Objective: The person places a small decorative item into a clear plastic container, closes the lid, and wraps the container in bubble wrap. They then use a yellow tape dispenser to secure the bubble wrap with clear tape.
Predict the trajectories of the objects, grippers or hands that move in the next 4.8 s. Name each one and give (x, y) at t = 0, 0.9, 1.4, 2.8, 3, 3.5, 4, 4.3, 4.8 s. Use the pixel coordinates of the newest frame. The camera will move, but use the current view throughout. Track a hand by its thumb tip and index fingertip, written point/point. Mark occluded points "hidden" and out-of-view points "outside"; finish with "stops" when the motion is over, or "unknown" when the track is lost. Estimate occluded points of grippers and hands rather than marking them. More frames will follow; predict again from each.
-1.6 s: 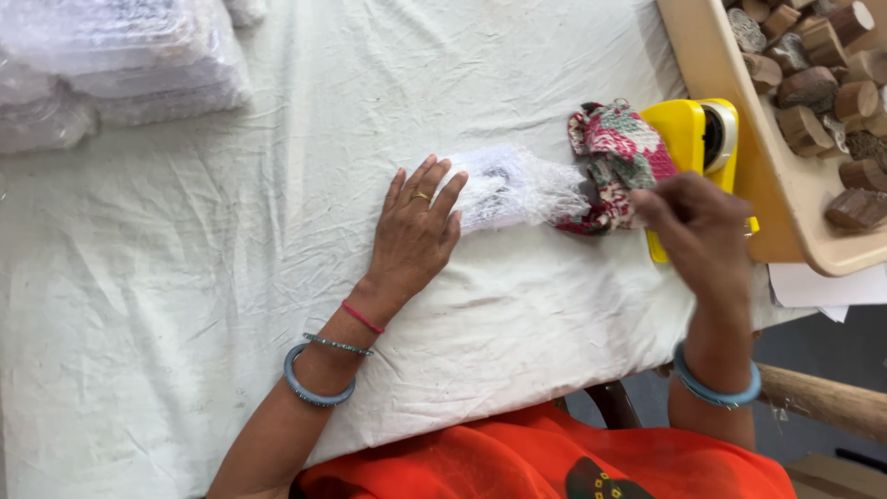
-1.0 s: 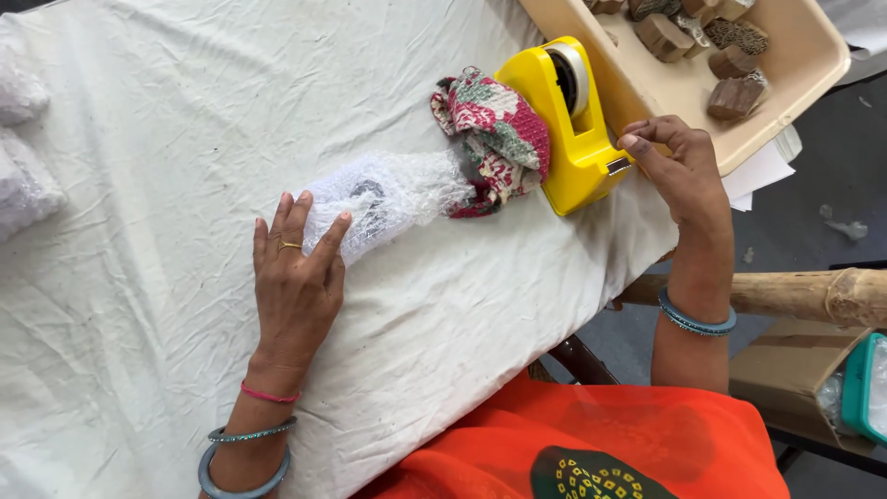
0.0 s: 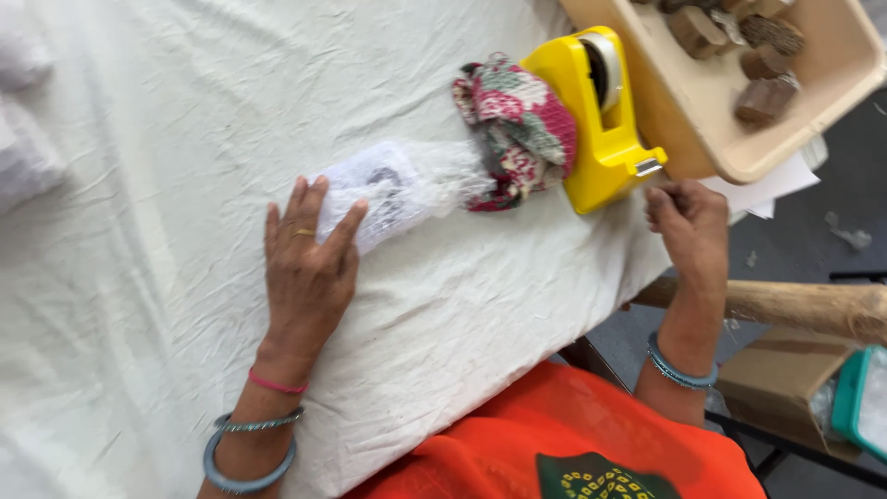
bubble-wrapped plastic container: (377, 191) (367, 199) (369, 200) (353, 216) (360, 211) (372, 202) (362, 203) stops
strip of clear tape: (651, 182) (374, 183) (379, 183) hidden hidden hidden hidden hidden hidden
left hand: (347, 239)/(365, 202) (354, 232)/(366, 202) (353, 233)/(363, 186) (274, 259)/(275, 240) (291, 239)/(293, 223) (320, 209)/(317, 185) (272, 245)/(271, 227) (337, 249)/(321, 219) (361, 246)/(334, 215)
right hand: (656, 187)/(654, 192) (374, 179)/(383, 166) (372, 182)/(393, 176) (348, 282)/(326, 248) (353, 268)/(330, 246) (337, 266)/(332, 210) (347, 222)/(358, 214) (351, 214)/(361, 207) (380, 240)/(373, 204)

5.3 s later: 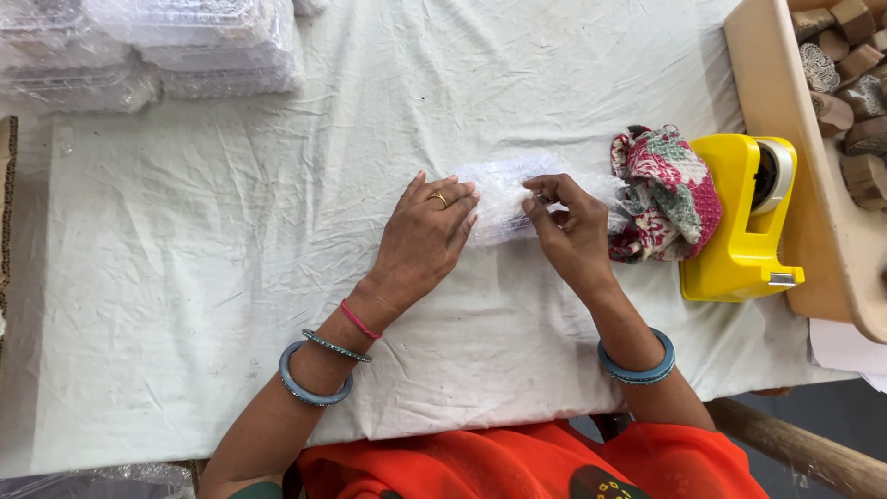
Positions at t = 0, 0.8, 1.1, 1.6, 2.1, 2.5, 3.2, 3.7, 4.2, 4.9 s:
bubble-wrapped plastic container: (507, 198) (507, 194) (502, 194) (501, 197) (500, 193) (504, 180) (499, 196) (509, 189) stops
left hand: (476, 224)/(476, 198) (480, 205)/(468, 207) (473, 202)/(473, 197) (477, 200)/(472, 193) (483, 208)/(476, 192) (497, 212)/(479, 176) (495, 254)/(478, 195) (494, 233)/(480, 192) (492, 233)/(491, 195) (492, 241)/(490, 196)
right hand: (525, 203)/(527, 188) (506, 235)/(503, 229) (510, 228)/(510, 219) (516, 209)/(519, 201) (520, 192)/(526, 187) (540, 180)/(527, 173) (511, 204)/(513, 196) (528, 182)/(534, 187) (530, 179)/(534, 184) (525, 212)/(533, 197)

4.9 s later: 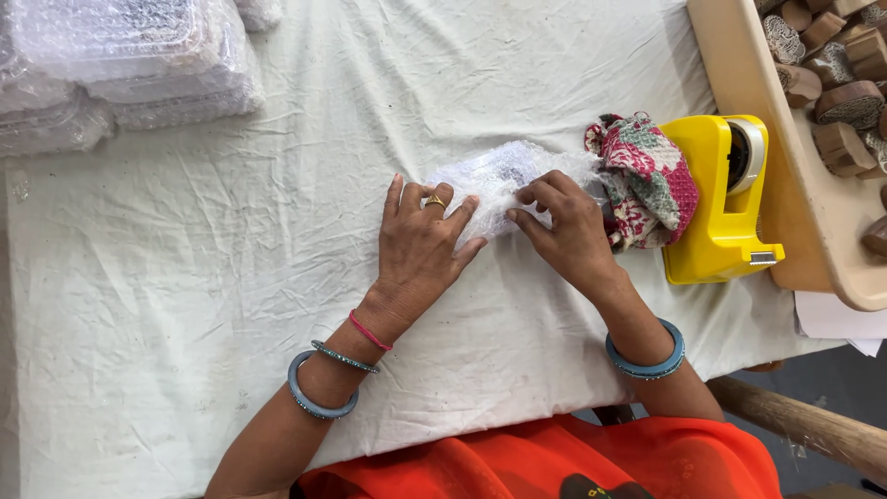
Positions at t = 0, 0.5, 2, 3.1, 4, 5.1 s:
left hand: (480, 244)/(473, 198) (482, 231)/(471, 199) (470, 209)/(463, 189) (469, 209)/(460, 206) (483, 238)/(463, 208) (468, 224)/(462, 205)
right hand: (510, 211)/(518, 195) (530, 198)/(513, 197) (513, 234)/(503, 218) (515, 235)/(500, 217) (516, 235)/(501, 216) (519, 204)/(506, 199)

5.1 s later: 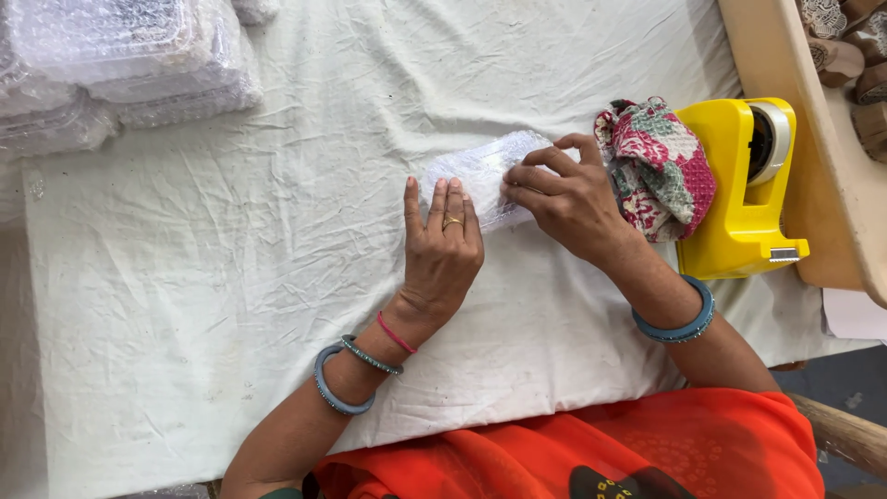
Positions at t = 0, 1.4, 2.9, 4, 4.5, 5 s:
strip of clear tape: hidden hidden (792, 235) (761, 266) (554, 217) (470, 183)
left hand: (467, 213)/(460, 194) (483, 272)/(476, 210) (482, 274)/(487, 218) (474, 273)/(481, 217) (483, 267)/(487, 212) (481, 267)/(483, 210)
right hand: (518, 191)/(504, 186) (497, 238)/(487, 199) (811, 249)/(807, 238) (757, 281)/(753, 282) (575, 219)/(572, 216) (471, 185)/(473, 178)

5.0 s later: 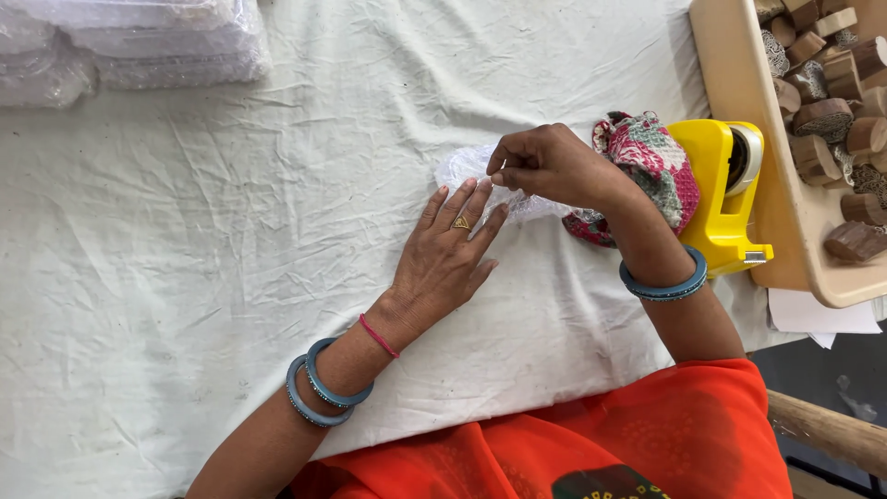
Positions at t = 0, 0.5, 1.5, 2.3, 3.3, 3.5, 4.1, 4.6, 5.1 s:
bubble-wrapped plastic container: (495, 182) (499, 178) (517, 180) (516, 177) (515, 176) (509, 175) (510, 173) (526, 181) (548, 182)
strip of clear tape: hidden hidden (772, 226) (760, 271) (623, 232) (528, 193) (521, 190) hidden hidden
left hand: (494, 263)/(503, 206) (496, 263)/(509, 205) (505, 268)/(508, 203) (500, 264)/(503, 206) (501, 260)/(507, 200) (500, 263)/(506, 201) (498, 262)/(506, 201) (508, 268)/(516, 202) (561, 225)/(558, 144)
right hand: (493, 181)/(493, 174) (505, 183)/(528, 155) (786, 236)/(785, 229) (776, 285)/(769, 290) (635, 241)/(644, 241) (533, 197)/(550, 198) (521, 194)/(557, 182) (593, 195)/(621, 170) (597, 236)/(621, 211)

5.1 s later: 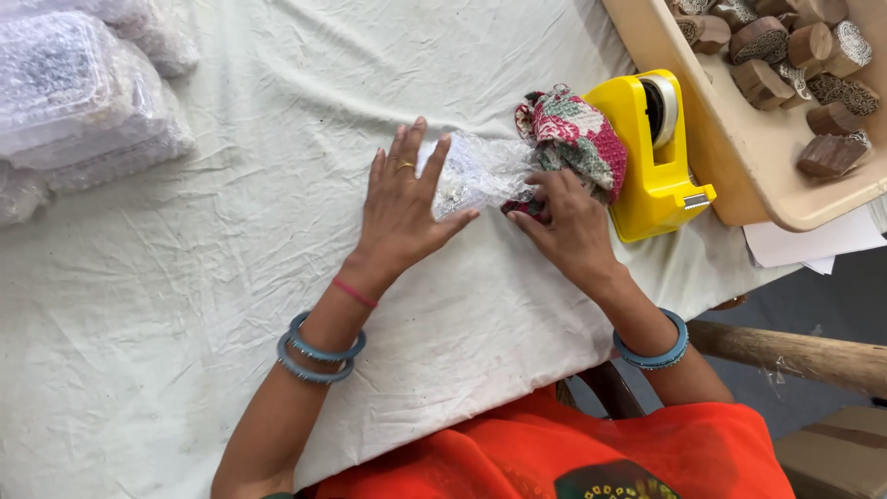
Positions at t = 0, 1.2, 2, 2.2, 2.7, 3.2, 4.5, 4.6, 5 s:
bubble-wrapped plastic container: (450, 175) (417, 191) (418, 190) (418, 189) (414, 190) (415, 186) (422, 184) (423, 187) (421, 197)
left hand: (473, 212)/(445, 137) (466, 213)/(468, 159) (466, 197)/(471, 162) (466, 197)/(469, 169) (466, 200)/(472, 163) (465, 202)/(461, 162) (445, 195)/(438, 137) (433, 193)/(433, 124) (423, 174)/(434, 111)
right hand: (513, 214)/(530, 185) (492, 181)/(480, 165) (483, 181)/(487, 147) (492, 166)/(489, 136) (484, 150)/(481, 134) (488, 147)/(482, 127) (461, 159)/(455, 141) (456, 163)/(454, 140) (458, 174)/(450, 163)

